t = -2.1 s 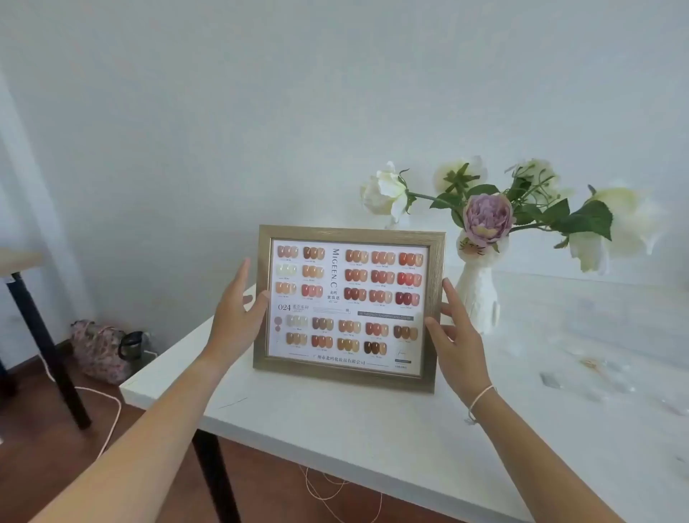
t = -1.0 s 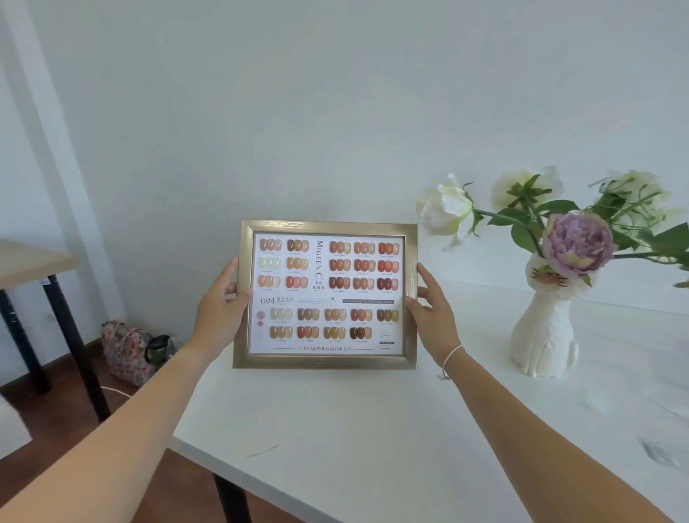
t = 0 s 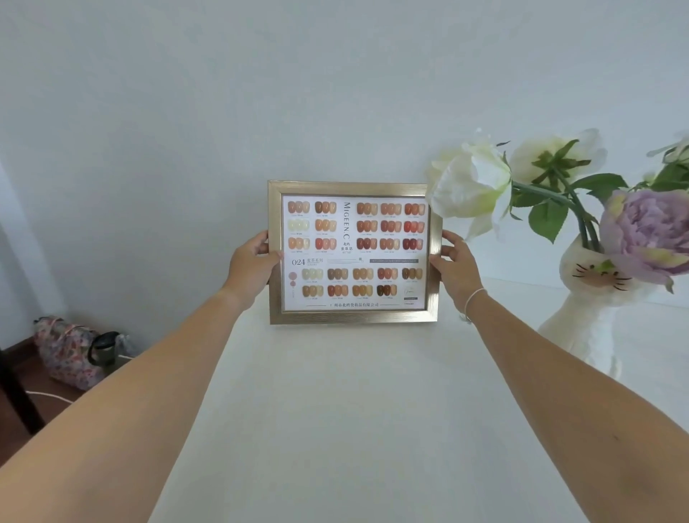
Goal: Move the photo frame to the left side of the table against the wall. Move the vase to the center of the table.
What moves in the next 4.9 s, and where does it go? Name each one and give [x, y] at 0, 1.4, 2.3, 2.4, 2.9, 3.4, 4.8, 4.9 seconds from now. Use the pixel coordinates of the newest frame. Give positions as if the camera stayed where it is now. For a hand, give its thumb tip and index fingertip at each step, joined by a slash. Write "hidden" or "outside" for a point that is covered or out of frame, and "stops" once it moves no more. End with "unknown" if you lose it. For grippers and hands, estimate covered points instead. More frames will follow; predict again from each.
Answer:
white cat vase with flowers: [599, 283] [599, 283] [596, 292] [597, 292] [598, 273] [582, 250] [607, 246] [607, 246]
left hand: [278, 253]/[285, 234] [350, 282]/[338, 256] [575, 352]/[551, 309] [578, 350]/[557, 308] [582, 329]/[563, 296] [569, 298]/[551, 273] [672, 382]/[652, 348] outside/[670, 374]
right hand: [433, 258]/[435, 238] [506, 321]/[512, 294] [588, 356]/[611, 323] [588, 355]/[607, 324] [594, 333]/[599, 304] [582, 302]/[583, 279] outside outside

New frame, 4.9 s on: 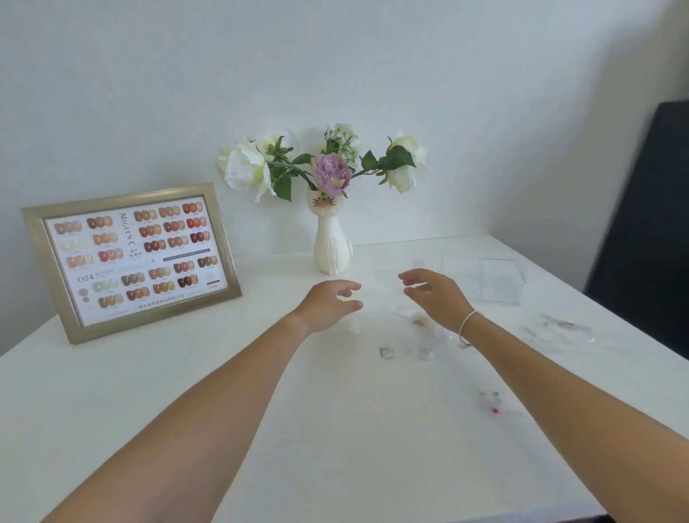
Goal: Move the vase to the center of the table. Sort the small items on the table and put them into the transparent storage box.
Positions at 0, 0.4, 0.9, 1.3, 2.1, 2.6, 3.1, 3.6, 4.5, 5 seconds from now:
small packet of gold charms: [420, 322] [420, 322] [420, 322] [417, 318] [423, 255] hidden hidden hidden hidden hidden
small packet of silver charms: [403, 312] [403, 312] [403, 312] [404, 312] [398, 255] [416, 253] [424, 283] stops
small packet of dark gray charms: [388, 352] [388, 352] [388, 352] [388, 352] [388, 352] [388, 352] [388, 352] [384, 351] [419, 289] [430, 248]
small packet of pale clear charms: [354, 326] [354, 326] [354, 326] [354, 326] [354, 326] [354, 326] [354, 326] [354, 326] [361, 331] [388, 273]
left hand: [361, 302]/[360, 286] [385, 314]/[388, 300] [401, 305]/[407, 298] [400, 309]/[401, 307] [382, 246]/[398, 247] [405, 239]/[414, 238] [394, 254]/[402, 250] [361, 316]/[367, 306] [359, 325]/[359, 331] [381, 260]/[388, 260]
right hand: [407, 289]/[397, 279] [422, 321]/[425, 308] [416, 318]/[422, 312] [418, 318]/[421, 314] [441, 241]/[422, 238] [448, 248]/[438, 250] [438, 269]/[429, 270] [379, 343]/[377, 332] [414, 285]/[419, 281] [433, 248]/[432, 244]

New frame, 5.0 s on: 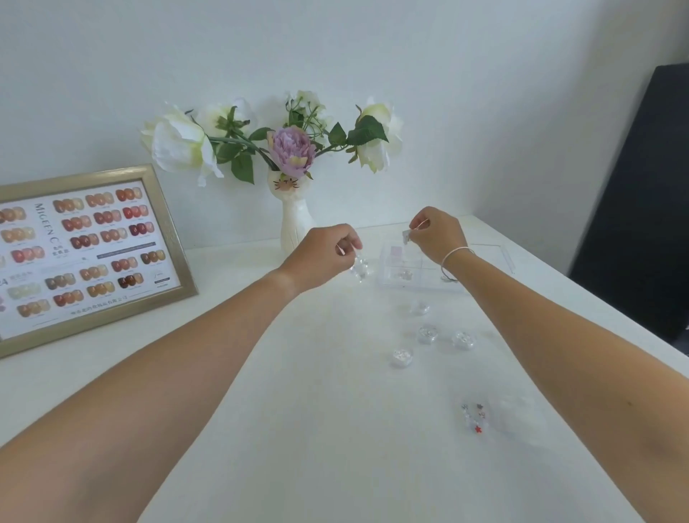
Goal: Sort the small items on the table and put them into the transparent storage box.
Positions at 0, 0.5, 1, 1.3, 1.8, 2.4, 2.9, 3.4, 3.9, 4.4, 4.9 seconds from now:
small packet of pale clear charms: [360, 267] [397, 230] [400, 272] [400, 272] [400, 272] hidden hidden hidden hidden hidden hidden
small round clear jar: [402, 358] [402, 358] [402, 358] [402, 358] [403, 357] [417, 310] [443, 244] [436, 279] hidden hidden hidden
small round clear jar: [462, 341] [462, 341] [462, 341] [462, 341] [462, 341] [473, 325] [503, 231] [466, 230] [452, 270] stops
small round clear jar: [421, 308] [421, 308] [421, 308] [421, 308] [421, 308] [421, 308] [421, 308] [421, 308] [421, 308] [422, 307] [407, 272]
left hand: [351, 253]/[358, 252] [378, 229]/[388, 221] [382, 243]/[391, 238] [379, 263]/[388, 264] [415, 350]/[417, 337] [424, 313]/[431, 307] [448, 245]/[450, 243] [436, 252]/[438, 250] [417, 301]/[420, 293] [429, 308]/[429, 305] [416, 276]/[416, 271]
right hand: [411, 236]/[410, 231] [424, 240]/[416, 240] [434, 222]/[421, 214] [426, 230]/[411, 224] [434, 294]/[429, 290] [468, 328]/[455, 318] [490, 234]/[489, 227] [453, 235]/[452, 229] [446, 258]/[445, 256] [441, 265]/[444, 264] [423, 338]/[421, 322]

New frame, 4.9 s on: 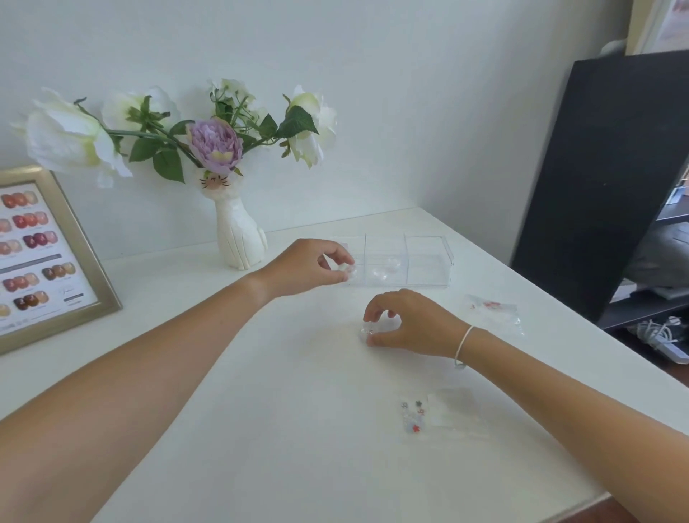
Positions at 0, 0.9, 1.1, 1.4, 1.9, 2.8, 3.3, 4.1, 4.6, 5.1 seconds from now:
small round clear jar: [347, 270] [376, 247] [379, 272] [379, 272] [379, 272] hidden hidden hidden hidden hidden
small round clear jar: [369, 331] [415, 243] [400, 236] [394, 247] [394, 257] [394, 274] hidden hidden hidden hidden
clear bag of star charms: [439, 414] [439, 414] [439, 414] [439, 414] [439, 414] [439, 414] [439, 414] [425, 408] [380, 305] [386, 208]
clear bag with red charms: [495, 313] [495, 313] [495, 313] [495, 313] [495, 313] [495, 313] [486, 314] [475, 249] [459, 223] [447, 225]
left hand: [355, 274]/[355, 269] [378, 249]/[378, 245] [376, 252]/[379, 246] [357, 240]/[360, 233] [337, 257]/[335, 246] [338, 259]/[337, 246] [368, 263]/[371, 257] [434, 421]/[430, 390] [372, 303]/[377, 297] [369, 215]/[370, 211]
right hand: [364, 337]/[363, 321] [413, 247]/[417, 240] [395, 239]/[403, 235] [392, 251]/[396, 245] [393, 259]/[393, 256] [464, 284]/[457, 270] [474, 320]/[480, 299] [465, 241]/[480, 238] [459, 213]/[455, 215] [456, 212]/[442, 203]

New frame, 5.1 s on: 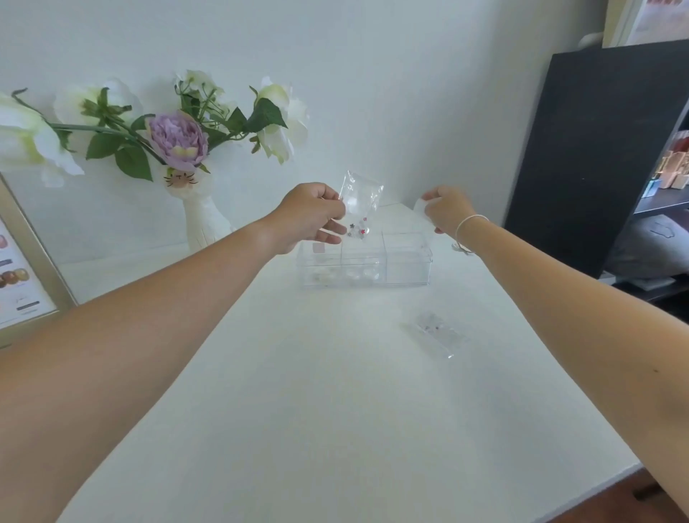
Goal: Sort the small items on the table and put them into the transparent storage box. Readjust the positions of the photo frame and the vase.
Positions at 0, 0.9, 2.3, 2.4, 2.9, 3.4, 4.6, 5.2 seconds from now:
gold photo frame with nail color chart: [21, 267] [21, 267] [21, 267] [21, 267] [21, 267] [21, 267] outside outside
clear bag of star charms: [360, 205] [400, 227] [385, 244] [385, 244] [385, 244] hidden hidden hidden
clear bag with red charms: [425, 221] [426, 250] hidden hidden hidden hidden hidden hidden
clear bag with tiny silver charms: [435, 333] [435, 333] [414, 241] [414, 249] [414, 249] hidden hidden hidden
left hand: [342, 213]/[342, 208] [386, 234]/[389, 236] [312, 259]/[308, 248] [311, 259]/[306, 248] [306, 262]/[304, 251] [238, 280]/[240, 265] outside outside
right hand: [434, 208]/[420, 199] [425, 309]/[430, 295] [420, 233]/[414, 234] [415, 230]/[411, 230] [426, 224]/[427, 216] [353, 223]/[352, 217] [27, 316]/[63, 280] [39, 323]/[43, 311]

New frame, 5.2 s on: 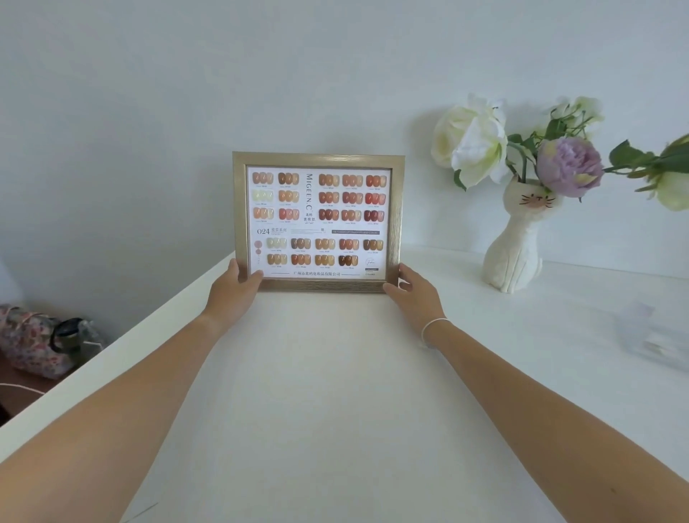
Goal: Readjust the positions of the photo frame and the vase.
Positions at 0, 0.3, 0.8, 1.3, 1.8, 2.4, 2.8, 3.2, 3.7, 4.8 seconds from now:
white cat vase with flowers: [530, 210] [530, 210] [530, 210] [538, 209] [548, 207] [531, 209] [525, 213] [527, 213] [539, 210] [539, 210]
left hand: [260, 272]/[259, 268] [277, 247]/[275, 232] [460, 148]/[430, 119] [505, 145]/[485, 132] [464, 118]/[476, 131] [486, 82]/[475, 102] [502, 75]/[496, 104] [505, 83]/[500, 112] [474, 102]/[471, 122] [492, 228]/[473, 230]
right hand: [387, 286]/[385, 277] [438, 267]/[449, 250] outside [669, 156]/[677, 146] outside [663, 82]/[612, 104] [628, 85]/[579, 122] [634, 83]/[588, 121] outside/[676, 114] outside/[671, 235]

